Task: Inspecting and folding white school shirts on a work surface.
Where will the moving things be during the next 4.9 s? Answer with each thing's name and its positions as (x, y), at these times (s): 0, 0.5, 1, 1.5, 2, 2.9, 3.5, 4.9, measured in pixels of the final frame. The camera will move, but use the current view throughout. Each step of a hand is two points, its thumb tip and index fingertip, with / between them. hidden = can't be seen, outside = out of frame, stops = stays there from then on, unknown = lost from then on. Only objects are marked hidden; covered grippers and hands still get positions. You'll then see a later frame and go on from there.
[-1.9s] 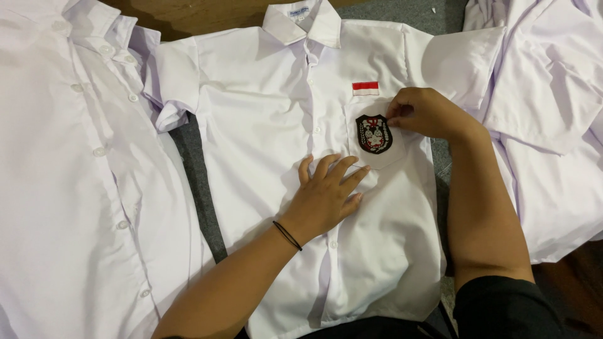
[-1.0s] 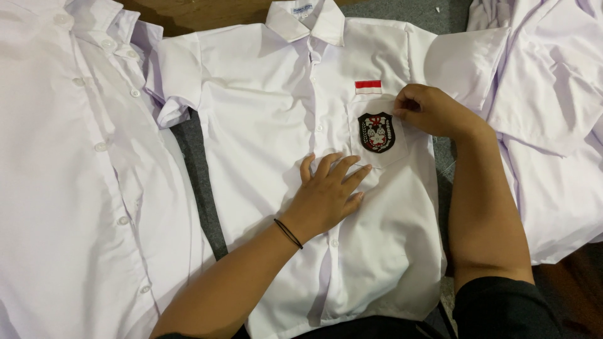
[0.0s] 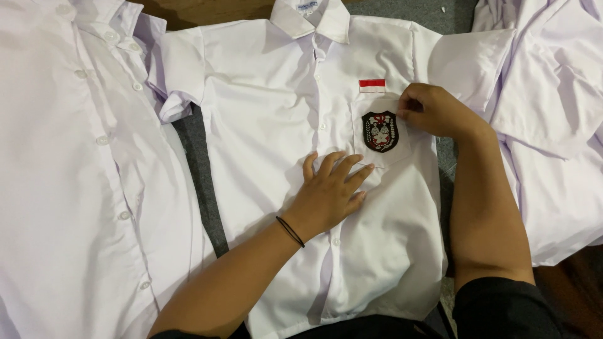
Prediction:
left hand: (362, 193)/(369, 169) (362, 193)/(369, 169) (362, 193)/(370, 169) (363, 193)/(370, 169) (362, 192)/(370, 166) (363, 192)/(371, 166) (367, 189)/(371, 165) (396, 157)/(384, 139)
right hand: (400, 115)/(407, 109) (396, 121)/(403, 114) (400, 109)/(403, 106) (401, 117)/(406, 111) (415, 94)/(414, 91) (425, 80)/(427, 83) (411, 116)/(412, 122) (394, 115)/(394, 110)

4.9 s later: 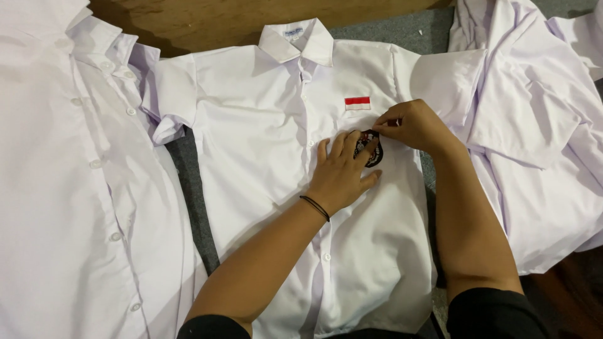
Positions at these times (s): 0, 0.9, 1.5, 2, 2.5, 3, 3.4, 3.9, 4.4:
left hand: (379, 172)/(367, 155) (377, 170)/(367, 158) (376, 171)/(368, 158) (376, 172)/(368, 158) (374, 171)/(371, 153) (375, 172)/(375, 147) (376, 171)/(376, 144) (376, 171)/(370, 152) (375, 171)/(367, 159)
right hand: (376, 132)/(375, 127) (385, 134)/(383, 135) (387, 140)/(384, 139) (389, 140)/(382, 139) (390, 139)/(386, 136) (393, 138)/(399, 133) (389, 132)/(400, 134) (389, 135)/(387, 139) (381, 141)/(377, 140)

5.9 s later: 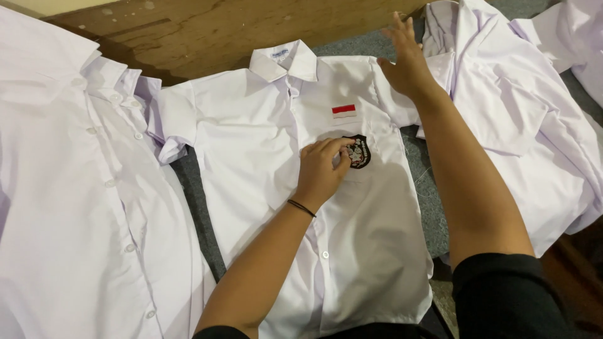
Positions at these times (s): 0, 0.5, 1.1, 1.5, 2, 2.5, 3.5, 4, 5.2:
left hand: (344, 155)/(353, 145) (336, 178)/(342, 164) (339, 194)/(349, 178) (351, 215)/(363, 205) (375, 248)/(386, 240) (374, 246)/(384, 240) (370, 244)/(380, 240) (369, 244)/(380, 240) (367, 250)/(379, 237)
right hand: (384, 61)/(387, 25) (353, 143)/(354, 141) (360, 144)/(356, 135) (354, 134)/(349, 129) (342, 125)/(339, 116) (333, 116)/(338, 118) (339, 109)/(342, 110) (334, 117)/(339, 117) (329, 180)/(335, 171)

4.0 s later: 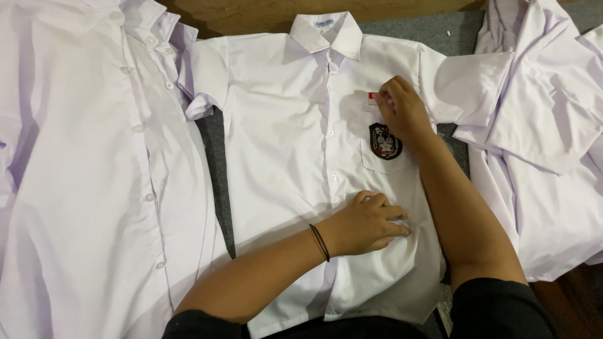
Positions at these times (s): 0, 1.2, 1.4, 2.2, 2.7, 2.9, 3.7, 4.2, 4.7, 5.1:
right hand: (374, 99)/(380, 100) (361, 164)/(368, 156) (359, 176)/(365, 167) (366, 128)/(367, 123) (361, 167)/(366, 161) (360, 172)/(366, 165) (368, 135)/(371, 131) (376, 163)/(377, 154) (372, 166)/(375, 158) (373, 145)/(375, 141)

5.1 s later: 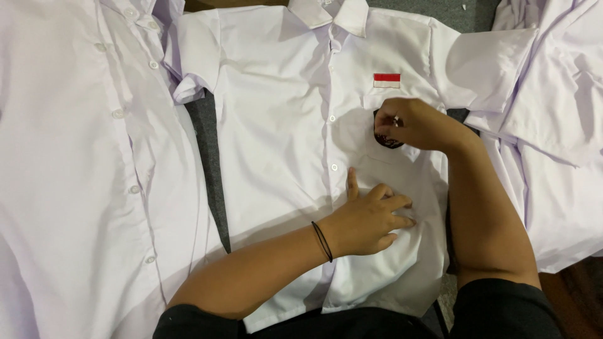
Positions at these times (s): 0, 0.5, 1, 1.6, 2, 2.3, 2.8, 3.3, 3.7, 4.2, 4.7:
left hand: (391, 237)/(408, 224) (396, 239)/(414, 225) (388, 247)/(401, 232) (388, 249)/(400, 231) (389, 248)/(400, 232) (386, 248)/(400, 230) (382, 259)/(399, 231) (384, 262)/(411, 229) (369, 259)/(388, 229) (240, 244)/(220, 197) (214, 279)/(223, 239)
right hand: (378, 133)/(381, 129) (418, 62)/(421, 50) (337, 165)/(329, 158) (333, 154)/(338, 149) (336, 166)/(334, 160) (332, 163)/(338, 157) (334, 166)/(337, 163) (334, 161)/(335, 167) (351, 128)/(350, 125) (349, 206)/(352, 204) (331, 266)/(331, 243)

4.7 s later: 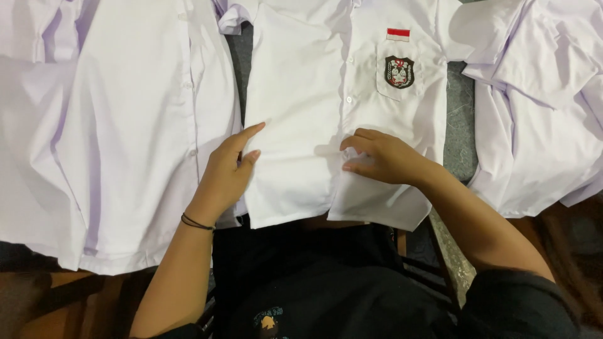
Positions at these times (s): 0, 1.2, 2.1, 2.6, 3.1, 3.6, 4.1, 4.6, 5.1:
white school shirt with flag patch and crest: (349, 92) (349, 92) (349, 92) (349, 92) (348, 111) (358, 103) (350, 101) (349, 98) (359, 95)
left hand: (255, 151)/(264, 122) (255, 173)/(259, 146) (259, 175)/(266, 151) (264, 171)/(270, 150) (306, 157)/(299, 116) (357, 203)/(349, 141) (295, 215)/(290, 180) (254, 238)/(250, 231) (311, 183)/(325, 169)
right hand: (347, 166)/(347, 149) (341, 161)/(347, 160) (327, 214)/(331, 215) (338, 181)/(345, 181) (351, 167)/(337, 144) (356, 181)/(351, 112) (299, 228)/(292, 156) (299, 200)/(284, 172) (305, 114)/(298, 84)

